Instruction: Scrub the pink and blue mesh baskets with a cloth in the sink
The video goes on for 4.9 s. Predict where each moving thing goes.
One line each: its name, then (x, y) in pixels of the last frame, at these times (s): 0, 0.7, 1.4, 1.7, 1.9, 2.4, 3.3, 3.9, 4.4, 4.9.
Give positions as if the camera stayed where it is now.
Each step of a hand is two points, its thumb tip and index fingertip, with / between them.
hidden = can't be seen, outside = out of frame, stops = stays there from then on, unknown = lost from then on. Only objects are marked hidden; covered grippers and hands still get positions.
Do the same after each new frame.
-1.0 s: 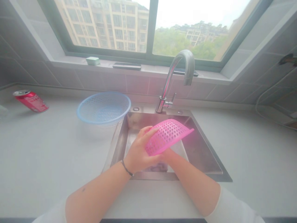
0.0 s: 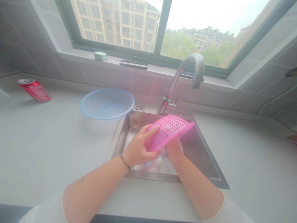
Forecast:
pink mesh basket: (168, 131) (166, 129) (167, 136) (164, 135) (161, 130) (163, 135) (165, 142) (166, 139) (166, 137) (172, 138)
light purple cloth: (161, 154) (156, 156) (148, 145) (178, 131) (163, 131) (169, 130) (152, 154) (179, 126) (155, 153) (160, 137)
left hand: (158, 152)/(162, 128) (160, 149)/(157, 125) (141, 126)/(137, 117) (161, 167)/(158, 125) (162, 156)/(148, 118) unknown
right hand: (158, 131)/(157, 127) (155, 135)/(155, 127) (147, 148)/(143, 138) (165, 126)/(159, 122) (152, 134)/(150, 127) (165, 128)/(161, 123) (154, 158)/(146, 152) (167, 128)/(170, 121) (157, 157)/(146, 148) (152, 143)/(150, 136)

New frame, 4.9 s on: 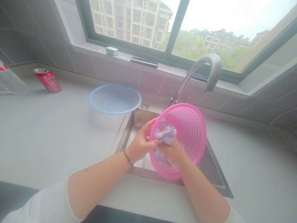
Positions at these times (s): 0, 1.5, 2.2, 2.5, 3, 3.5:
pink mesh basket: (179, 139) (179, 145) (175, 145) (168, 144) (171, 141) (174, 143)
light purple cloth: (165, 138) (172, 134) (159, 146) (156, 155) (161, 143) (160, 141)
left hand: (161, 142)/(160, 120) (163, 153)/(161, 122) (156, 135)/(157, 122) (151, 125)/(150, 124) (158, 136)/(154, 120) (157, 135)/(155, 121)
right hand: (156, 142)/(155, 135) (164, 133)/(163, 126) (154, 150)/(150, 143) (160, 160)/(152, 153) (157, 149)/(153, 143) (154, 144)/(151, 138)

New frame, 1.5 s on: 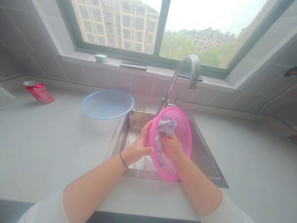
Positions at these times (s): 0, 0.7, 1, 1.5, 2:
pink mesh basket: (171, 142) (166, 143) (161, 143) (164, 139) (166, 141)
light purple cloth: (164, 133) (153, 145) (151, 155) (155, 142) (154, 140)
left hand: (155, 152)/(154, 122) (148, 135)/(149, 122) (143, 126)/(143, 125) (151, 136)/(147, 121) (149, 135)/(147, 122)
right hand: (157, 132)/(156, 126) (148, 150)/(145, 143) (155, 159)/(148, 154) (152, 149)/(147, 144) (149, 145)/(145, 138)

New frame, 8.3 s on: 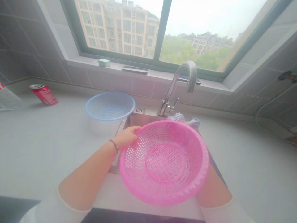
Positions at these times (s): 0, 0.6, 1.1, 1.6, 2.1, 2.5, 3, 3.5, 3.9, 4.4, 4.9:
pink mesh basket: (165, 161) (159, 154) (157, 158) (161, 148) (150, 131) (143, 125) (132, 116) (118, 106) stops
blue mesh basket: (110, 108) (110, 108) (110, 108) (110, 108) (109, 84) (112, 80) (149, 105) (156, 111) (159, 125) (157, 131) (155, 128)
light purple cloth: hidden hidden (182, 128) (186, 127) (168, 150) (171, 146) (175, 140) (180, 134) (190, 131) (191, 127) (192, 127)
left hand: (139, 142)/(148, 133) (135, 139)/(143, 130) (136, 136)/(143, 128) (115, 116)/(122, 120) (111, 110)/(114, 119) (114, 113)/(120, 126) (138, 126)/(140, 141) (141, 132)/(142, 134) (142, 136)/(143, 120) (136, 132)/(140, 124) (137, 135)/(139, 120)

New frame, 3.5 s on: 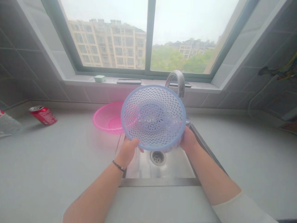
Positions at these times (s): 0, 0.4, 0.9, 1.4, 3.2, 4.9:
blue mesh basket: (153, 118) (157, 130) (157, 137) (155, 134) (162, 142) (155, 123)
light purple cloth: (179, 136) (188, 133) (188, 128) (189, 128) hidden (189, 138)
left hand: (141, 141)/(143, 142) (143, 143)/(142, 128) (137, 140)/(140, 132) (138, 143)/(138, 128) (137, 139)/(134, 131) (155, 157)/(172, 152)
right hand: (179, 121)/(174, 122) (192, 123)/(185, 128) (188, 126)/(183, 129) (190, 128)/(187, 124) unknown

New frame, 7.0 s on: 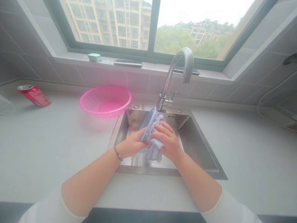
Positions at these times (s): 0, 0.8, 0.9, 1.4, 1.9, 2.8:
blue mesh basket: (148, 128) (150, 132) (150, 132) (148, 130) (143, 134) (149, 129)
left hand: (151, 145)/(158, 129) (151, 147)/(159, 133) (152, 146)/(159, 134) (151, 148)/(159, 132) (147, 140)/(159, 125) (152, 152)/(162, 137)
right hand: (155, 138)/(151, 135) (161, 128)/(158, 123) (161, 129)/(158, 123) (168, 121)/(166, 118) (157, 135)/(155, 128) (163, 128)/(160, 123)

